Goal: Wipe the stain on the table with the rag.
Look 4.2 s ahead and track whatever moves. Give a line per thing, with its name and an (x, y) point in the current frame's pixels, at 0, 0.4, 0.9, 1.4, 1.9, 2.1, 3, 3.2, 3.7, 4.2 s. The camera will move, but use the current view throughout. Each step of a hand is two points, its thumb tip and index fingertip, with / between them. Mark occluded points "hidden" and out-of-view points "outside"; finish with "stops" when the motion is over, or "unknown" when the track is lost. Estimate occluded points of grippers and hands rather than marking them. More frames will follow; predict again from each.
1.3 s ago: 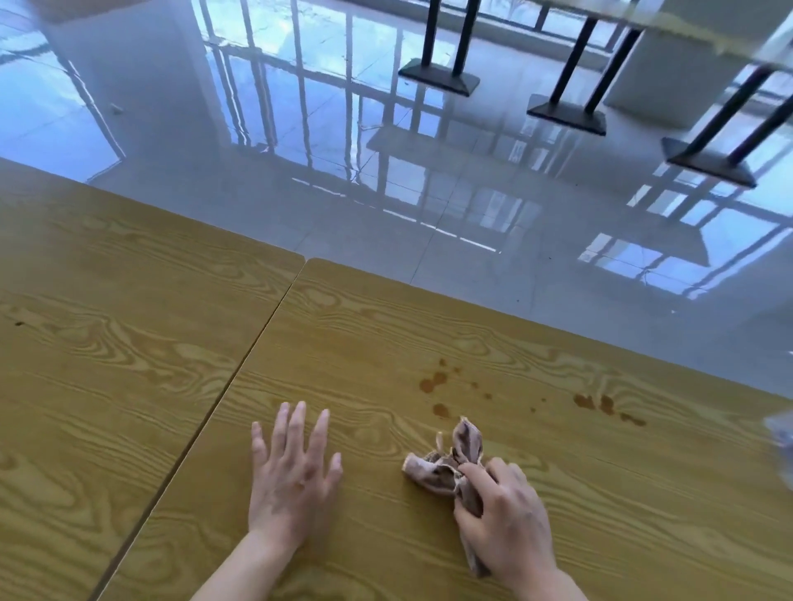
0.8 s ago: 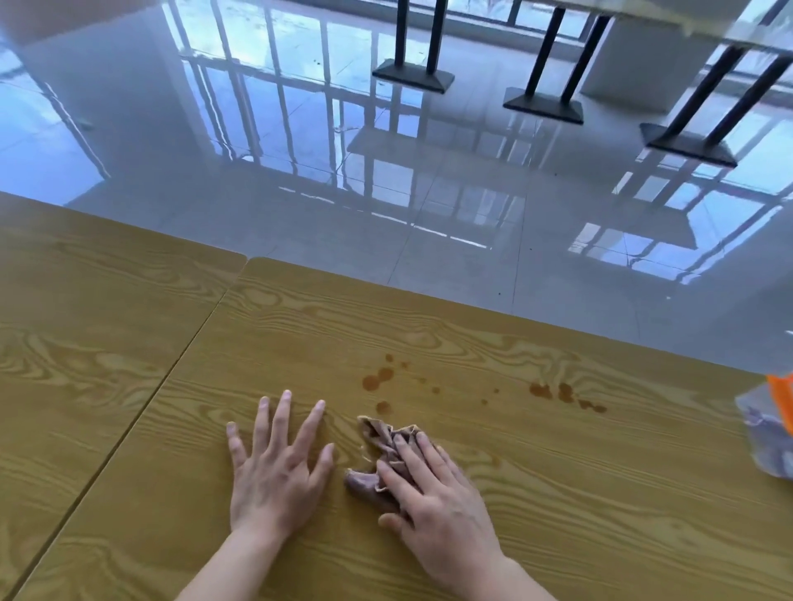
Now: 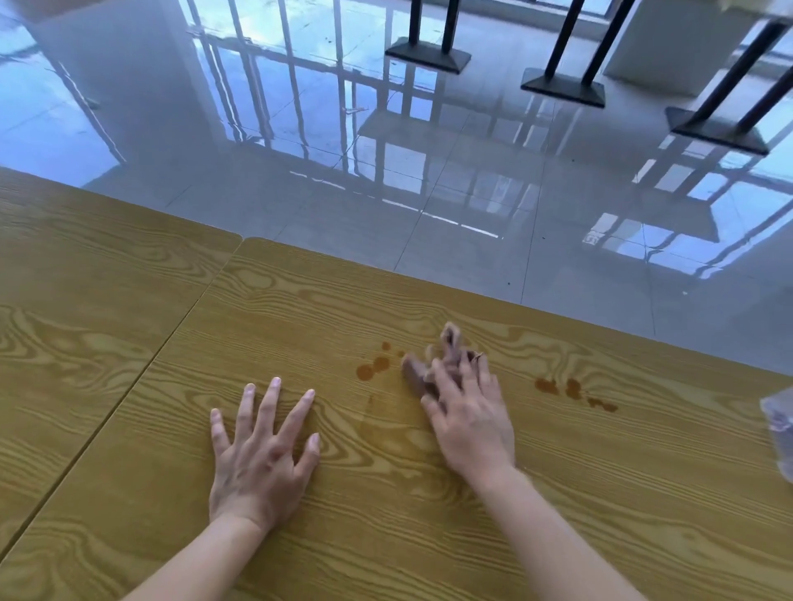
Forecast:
crumpled brown rag: (442, 366) (456, 352) (426, 335) (405, 325) (368, 345) (380, 391) (455, 403) (535, 410) (632, 423) (641, 402)
left hand: (314, 441)/(309, 395) (314, 439)/(309, 395) (313, 440)/(307, 398) (314, 442)/(307, 398) (312, 442)/(306, 399) (312, 443)/(305, 401) (316, 442)/(302, 401) (379, 435)/(364, 393) (471, 413)/(463, 372) (474, 413)/(464, 370)
right hand: (426, 398)/(436, 361) (435, 373)/(448, 340) (411, 356)/(421, 327) (392, 341)/(401, 313) (353, 369)/(358, 335) (390, 419)/(386, 383) (462, 439)/(464, 402) (516, 436)/(528, 403) (617, 453)/(626, 424) (623, 420)/(630, 392)

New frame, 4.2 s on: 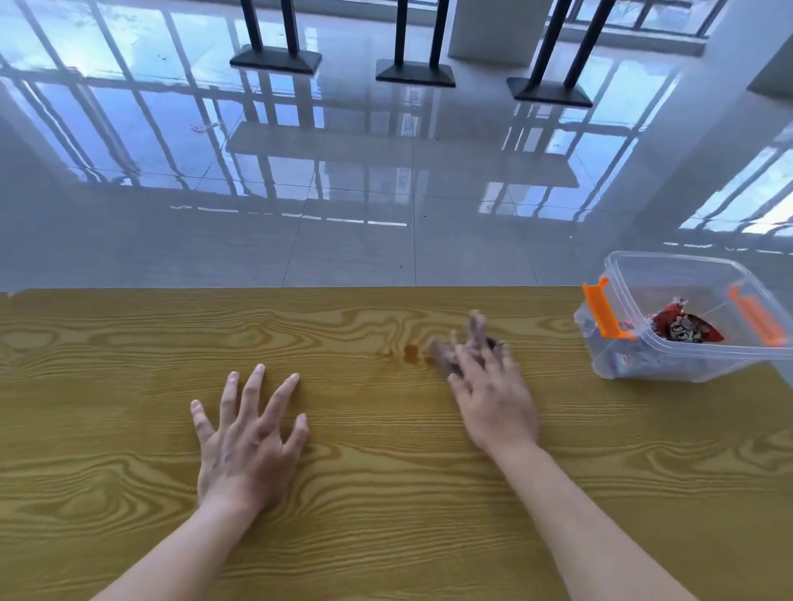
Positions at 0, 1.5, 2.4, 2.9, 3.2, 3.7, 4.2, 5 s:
crumpled brown rag: (468, 351) (394, 352) (441, 340) (408, 344) (332, 426) (202, 391) (207, 334) (56, 516)
left hand: (302, 416)/(293, 373) (301, 417)/(292, 376) (288, 415)/(288, 382) (287, 410)/(287, 375) (184, 466)/(198, 421) (143, 488)/(135, 433) (78, 487)/(77, 436) (43, 558)/(54, 516)
right hand: (454, 373)/(461, 343) (389, 380)/(391, 348) (433, 371)/(441, 348) (384, 361)/(408, 329) (345, 469)/(348, 426) (193, 427)/(202, 383) (190, 359)/(208, 326) (114, 525)/(79, 514)

